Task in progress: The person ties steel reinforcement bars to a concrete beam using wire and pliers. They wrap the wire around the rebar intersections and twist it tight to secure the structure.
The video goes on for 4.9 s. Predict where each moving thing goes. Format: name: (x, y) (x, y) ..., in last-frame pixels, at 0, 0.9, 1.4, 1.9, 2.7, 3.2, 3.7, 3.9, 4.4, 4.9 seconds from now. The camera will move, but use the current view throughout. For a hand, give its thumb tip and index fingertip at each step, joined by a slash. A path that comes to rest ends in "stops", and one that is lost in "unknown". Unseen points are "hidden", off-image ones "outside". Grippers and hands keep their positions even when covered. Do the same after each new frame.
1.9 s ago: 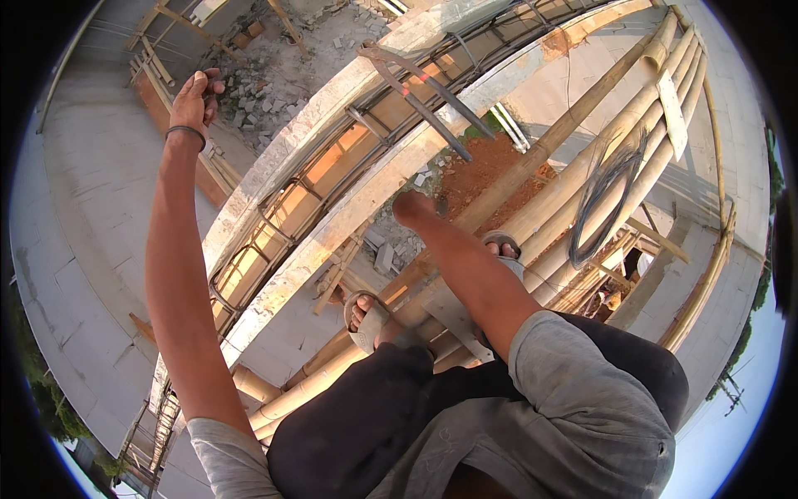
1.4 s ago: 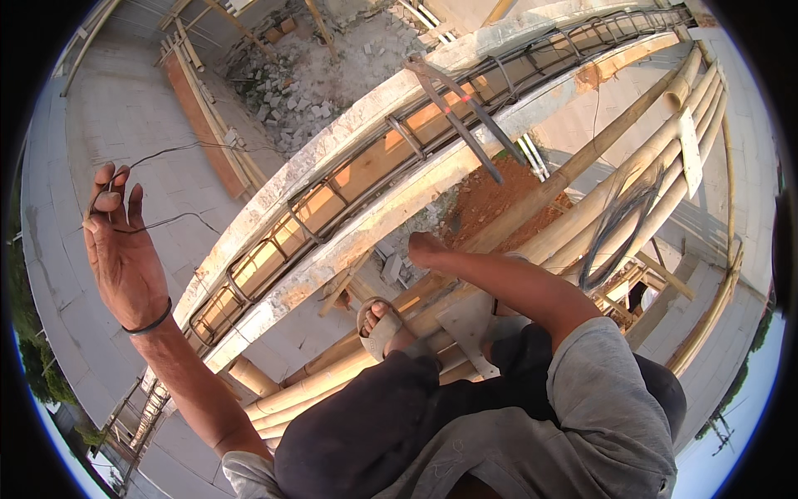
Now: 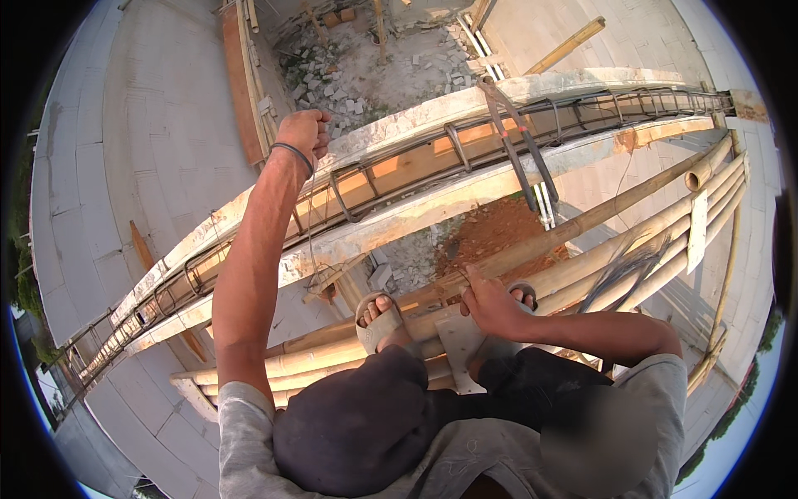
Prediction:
piece of thin tie wire: (312, 187) (177, 124) (384, 216) (391, 212) (345, 219) (344, 233) (378, 219) (381, 218) (390, 220) (388, 214)
left hand: (319, 111)/(325, 115) (103, 190)/(143, 176) (416, 326)/(418, 323) (416, 293)/(418, 290) (329, 141)/(341, 147) (334, 162)/(348, 169) (392, 260)/(396, 267) (397, 262)/(400, 268) (409, 265)/(400, 254) (399, 264)/(389, 245)
right hand: (462, 289)/(457, 277) (395, 231)/(401, 237) (407, 266)/(406, 276) (404, 252)/(409, 273) (399, 259)/(404, 275) (397, 266)/(393, 270) (402, 256)/(407, 261) (404, 249)/(410, 254) (402, 252)/(402, 256) (399, 256)/(401, 254)

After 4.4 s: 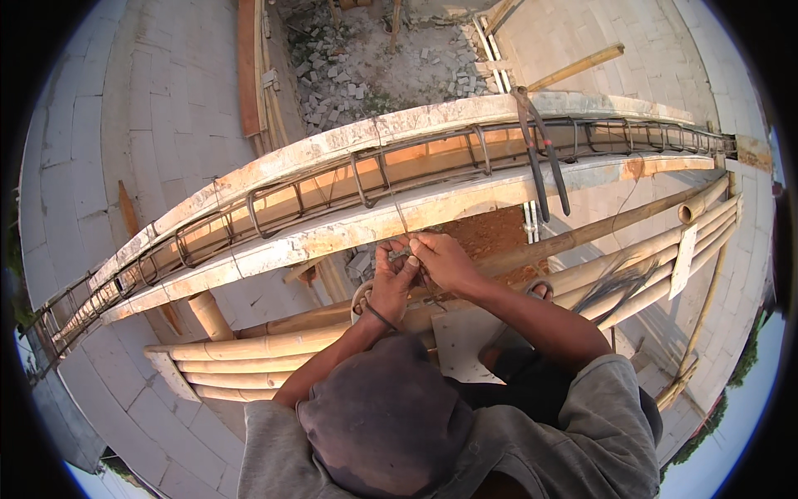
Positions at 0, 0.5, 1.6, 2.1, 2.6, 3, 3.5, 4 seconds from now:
piece of thin tie wire: (399, 210) (397, 203) (417, 206) (399, 191) (403, 213) (394, 210) (393, 211) (392, 179)
left hand: (413, 257)/(404, 245) (402, 255)/(393, 235) (399, 254)/(398, 238) (394, 266)/(399, 249) (399, 250)/(401, 239) (403, 249)/(405, 238) (410, 271)/(409, 265) (401, 231)/(416, 198)
right hand: (410, 243)/(407, 247) (406, 247)/(407, 245) (427, 243)/(420, 236) (407, 210)/(404, 215) (418, 254)/(414, 254) (411, 272)/(402, 266) (368, 301)/(370, 311) (492, 195)/(504, 171)

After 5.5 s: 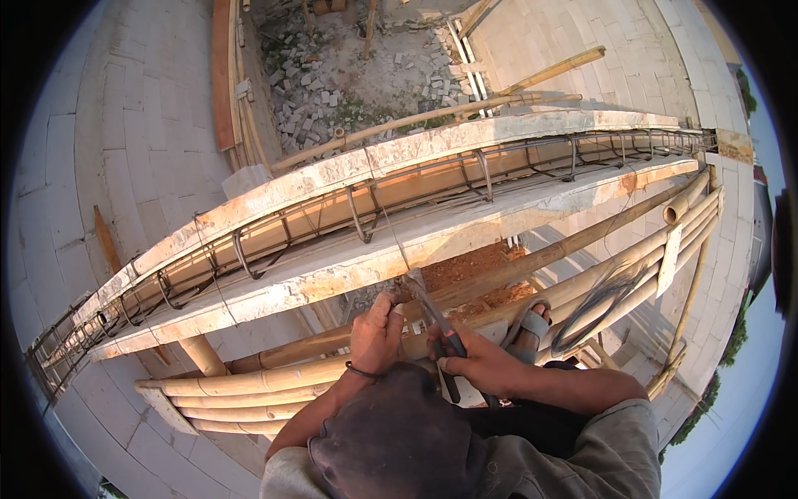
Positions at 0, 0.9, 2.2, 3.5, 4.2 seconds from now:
long pliers with black and red handles: (441, 329) (446, 332) (464, 306) (464, 317) (472, 313)
left hand: (398, 307)/(398, 298) (443, 300)/(452, 303) (442, 317)/(450, 290) (443, 288)/(464, 290) (448, 295)/(469, 287)
right hand: (441, 365)/(438, 342) (451, 385)/(463, 361) (483, 339)/(488, 294) (496, 356)/(503, 341) (512, 347)/(510, 312)

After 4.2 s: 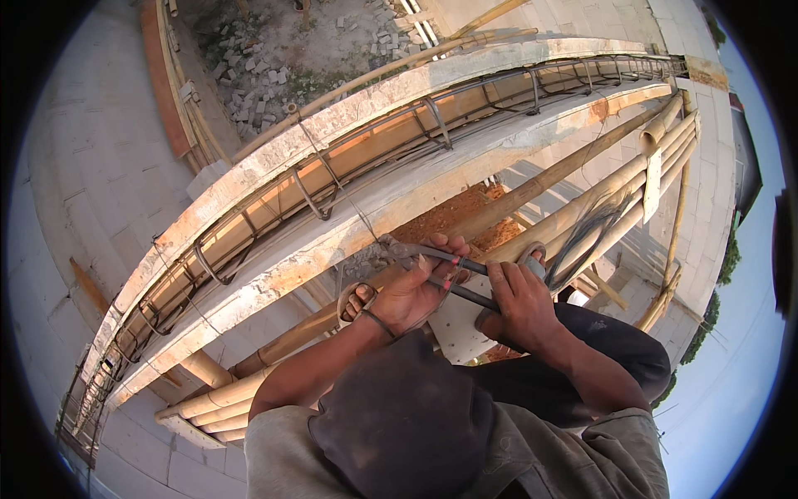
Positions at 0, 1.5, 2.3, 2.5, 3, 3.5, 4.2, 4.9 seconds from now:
long pliers with black and red handles: (451, 272) (453, 313) (445, 323) (444, 323) (459, 279) (448, 234) (435, 298) (443, 280)
piece of thin tie wire: (363, 218) (362, 217) (366, 219) (363, 216) (352, 219) (332, 199) (359, 228) (365, 229)
left hand: (421, 258)/(443, 244) (446, 301)/(468, 271) (443, 305)/(448, 294) (438, 304)/(444, 292) (451, 271)/(454, 261) (391, 278)/(393, 218) (349, 252)/(351, 207) (352, 253)/(354, 209)
right hand: (501, 299)/(493, 263) (466, 329)/(457, 317) (458, 335)/(463, 325) (445, 343)/(452, 334) (485, 293)/(485, 272) (488, 222)/(480, 203) (465, 335)/(457, 341) (482, 321)/(490, 276)

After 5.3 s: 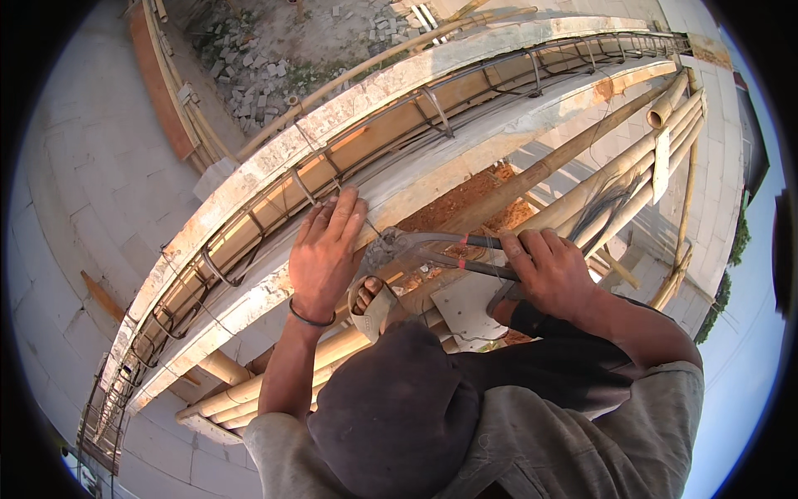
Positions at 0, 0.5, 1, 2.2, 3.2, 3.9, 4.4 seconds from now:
long pliers with black and red handles: (461, 252) (463, 225) (453, 264) (457, 262) (456, 268) (458, 266) (449, 278)
left hand: (360, 245)/(360, 203) (359, 241)/(361, 195) (360, 242)/(359, 202) (357, 241)/(354, 204) (361, 239)/(336, 173) (357, 242)/(353, 173) (360, 238)/(340, 172)
right hand: (523, 270)/(507, 234) (519, 224)/(501, 192) (503, 288)/(505, 272) (490, 296)/(490, 264) (492, 302)/(497, 263) (487, 309)/(488, 275) (482, 349)/(483, 296)

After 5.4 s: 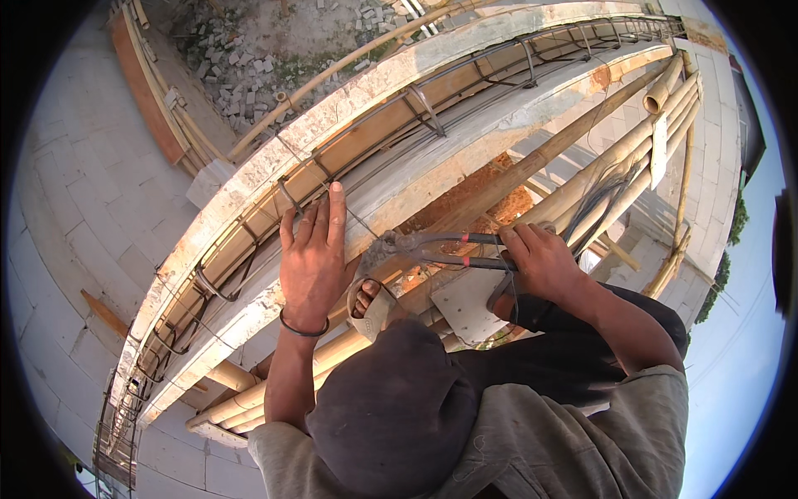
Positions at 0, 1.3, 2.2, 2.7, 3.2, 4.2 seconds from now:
long pliers with black and red handles: (463, 249) (446, 294) (442, 298) (444, 299) (448, 326) (453, 326)
left hand: (354, 254)/(333, 183) (431, 282)/(429, 276) (425, 287)/(419, 278) (427, 300)/(430, 287) (468, 318)/(481, 277) (467, 309)/(461, 285)
right hand: (512, 259)/(503, 232) (439, 321)/(455, 303) (425, 315)/(431, 298) (439, 325)/(434, 299) (436, 328)/(427, 331) (443, 325)/(430, 325)

